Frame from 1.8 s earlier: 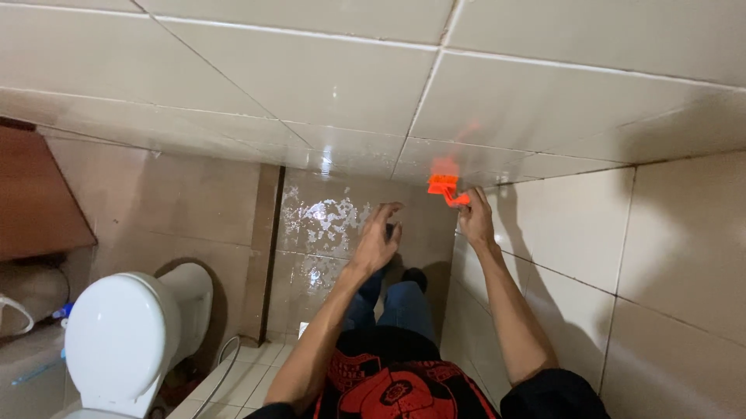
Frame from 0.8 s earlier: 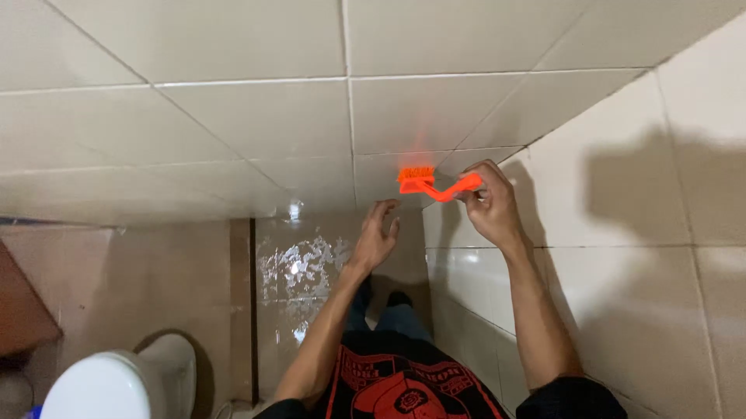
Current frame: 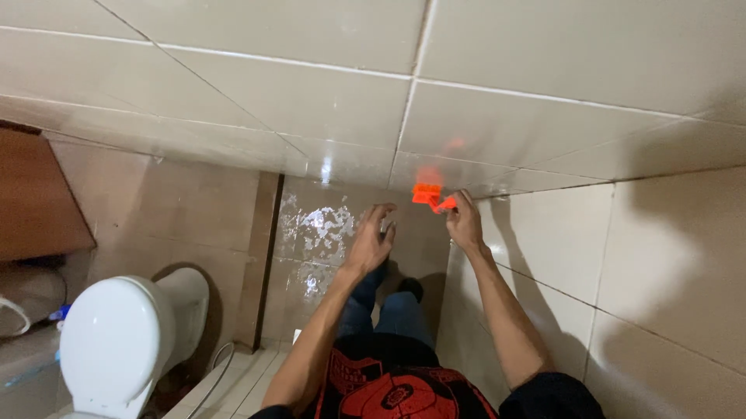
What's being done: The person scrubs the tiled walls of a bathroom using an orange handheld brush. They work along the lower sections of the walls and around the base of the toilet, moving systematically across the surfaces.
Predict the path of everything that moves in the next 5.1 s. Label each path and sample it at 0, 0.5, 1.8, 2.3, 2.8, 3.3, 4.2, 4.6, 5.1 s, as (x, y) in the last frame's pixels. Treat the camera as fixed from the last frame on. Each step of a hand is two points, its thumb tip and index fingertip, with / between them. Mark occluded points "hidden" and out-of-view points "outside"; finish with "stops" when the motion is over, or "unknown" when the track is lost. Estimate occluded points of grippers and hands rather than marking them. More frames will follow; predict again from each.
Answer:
orange scrub brush: (432, 199) (455, 216) (422, 199) (424, 219) (411, 214) (430, 213) (489, 227) (446, 218) (431, 206)
left hand: (393, 226)/(394, 207) (415, 237)/(416, 215) (393, 230)/(393, 209) (398, 238)/(398, 216) (391, 233)/(392, 212) (410, 231)/(413, 210) (430, 242)/(436, 221) (410, 240)/(414, 220) (394, 235)/(395, 216)
right hand: (447, 209)/(444, 203) (476, 213)/(491, 198) (443, 200)/(446, 187) (446, 212)/(456, 203) (433, 207)/(440, 196) (453, 215)/(464, 205) (515, 233)/(519, 221) (470, 215)/(477, 202) (457, 193)/(457, 177)

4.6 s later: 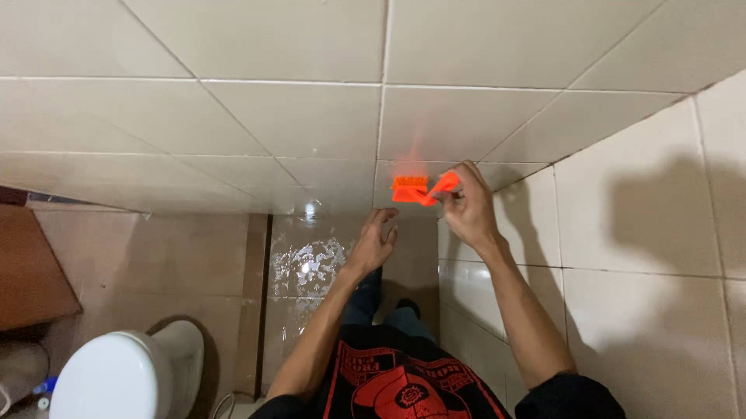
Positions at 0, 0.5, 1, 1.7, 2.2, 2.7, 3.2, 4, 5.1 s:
orange scrub brush: (420, 194) (407, 189) (395, 194) (420, 195) (391, 203) (414, 200) (428, 203) (428, 203) (403, 204)
left hand: (395, 230)/(395, 212) (380, 228)/(379, 212) (376, 229)/(374, 212) (382, 230)/(381, 215) (365, 237)/(363, 224) (386, 243)/(385, 229) (402, 235)/(403, 220) (396, 230)/(394, 217) (376, 224)/(375, 212)
right hand: (438, 190)/(441, 177) (425, 177)/(423, 162) (418, 187)/(420, 172) (446, 188)/(450, 174) (403, 208)/(403, 203) (439, 211)/(440, 201) (450, 216)/(451, 210) (453, 213)/(455, 208) (425, 210)/(422, 202)

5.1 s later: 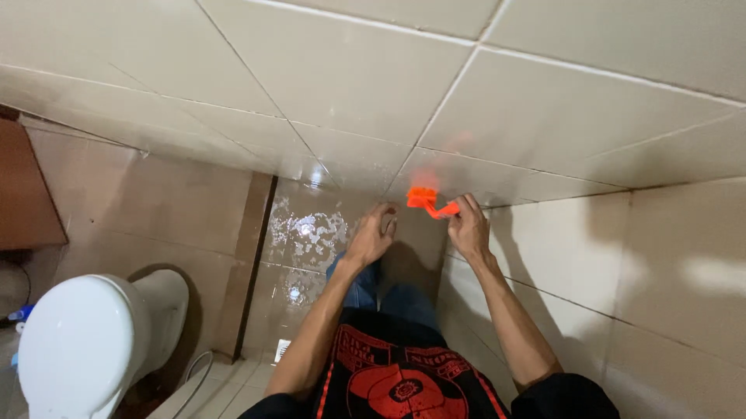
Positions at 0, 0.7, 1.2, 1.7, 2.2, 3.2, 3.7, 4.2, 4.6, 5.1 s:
orange scrub brush: (428, 204) (404, 201) (408, 201) (409, 196) (398, 199) (402, 220) (359, 193) (344, 180) (318, 170) (302, 166)
left hand: (394, 222)/(394, 208) (381, 221)/(380, 207) (381, 216)/(381, 205) (382, 240)/(383, 225) (364, 215)/(366, 204) (394, 274)/(390, 234) (353, 234)/(351, 196) (374, 213)/(378, 196) (354, 211)/(355, 201) (331, 195)/(329, 177)
right hand: (453, 216)/(452, 206) (432, 211)/(432, 197) (430, 209)/(433, 201) (435, 209)/(440, 198) (415, 204)/(421, 193) (446, 242)/(446, 233) (388, 205)/(380, 193) (353, 214)/(356, 201) (324, 202)/(330, 210) (301, 175)/(310, 195)

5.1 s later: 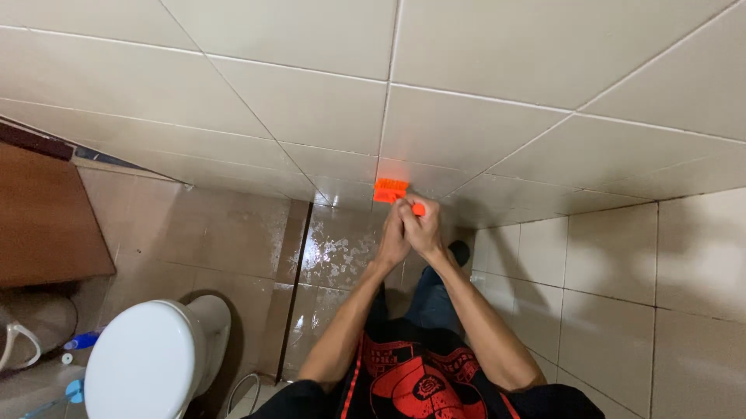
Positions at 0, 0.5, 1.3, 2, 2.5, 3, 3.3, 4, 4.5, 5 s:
orange scrub brush: (395, 196) (406, 190) (464, 201) (462, 202) (487, 203) (459, 205) (453, 202) (430, 199) (412, 201) (451, 206)
left hand: (415, 218)/(412, 204) (432, 221)/(418, 202) (480, 238)/(468, 213) (472, 229)/(473, 205) (498, 236)/(502, 221) (462, 237)/(471, 215) (463, 236)/(467, 220) (434, 231)/(440, 221) (414, 233)/(420, 216) (458, 237)/(464, 223)
right hand: (401, 203)/(407, 218) (418, 201)/(423, 223) (488, 203)/(484, 223) (483, 203)/(476, 211) (523, 211)/(524, 236) (480, 208)/(477, 226) (467, 211)/(466, 231) (453, 209)/(452, 231) (426, 204)/(423, 220) (474, 209)/(467, 218)

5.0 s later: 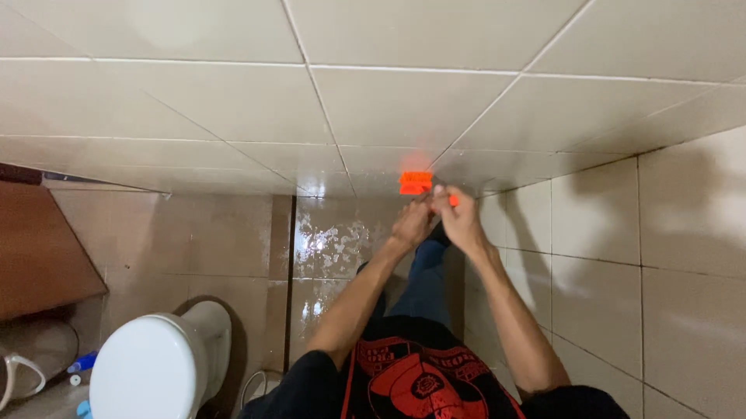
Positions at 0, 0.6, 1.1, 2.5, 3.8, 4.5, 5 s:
orange scrub brush: (420, 186) (383, 191) (396, 191) (371, 193) (391, 194) (407, 198) (404, 197)
left hand: (433, 217)/(437, 202) (391, 219)/(400, 208) (377, 228)/(374, 212) (350, 245)/(349, 231) (362, 246)/(363, 230) (370, 237)/(372, 222) (361, 246)/(363, 231)
right hand: (439, 188)/(435, 198) (419, 204)/(395, 215) (404, 197)/(408, 201) (379, 196)/(383, 201) (413, 209)/(413, 216) (409, 203)/(409, 209) (420, 204)/(418, 211)

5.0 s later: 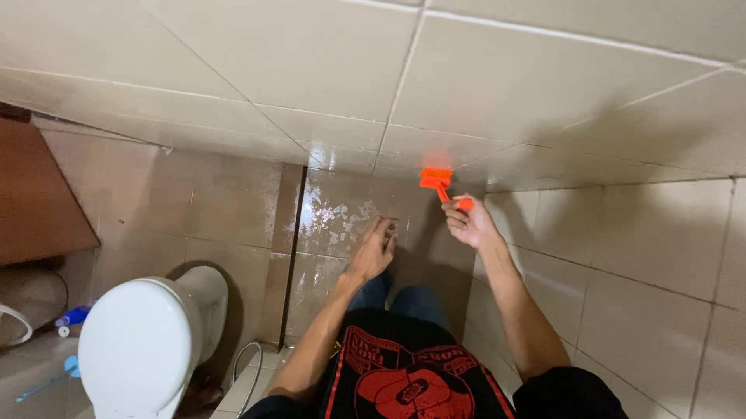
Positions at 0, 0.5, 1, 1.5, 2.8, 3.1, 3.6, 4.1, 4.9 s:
orange scrub brush: (441, 186) (444, 182) (423, 184) (409, 178) (387, 180) (394, 191) (370, 197) (332, 179) (296, 169)
left hand: (392, 238)/(396, 222) (410, 228)/(416, 211) (394, 215)/(399, 200) (390, 224)/(394, 206) (388, 231)/(390, 216) (396, 252)/(396, 228) (389, 255)/(389, 225) (344, 220)/(353, 196) (305, 211)/(324, 182)
right hand: (457, 196)/(454, 203) (460, 198)/(461, 208) (429, 188)/(430, 197) (432, 196)/(433, 205) (411, 203)/(406, 210) (412, 220)/(401, 231) (402, 228)/(397, 245) (362, 194)/(352, 207) (289, 206)/(295, 199)

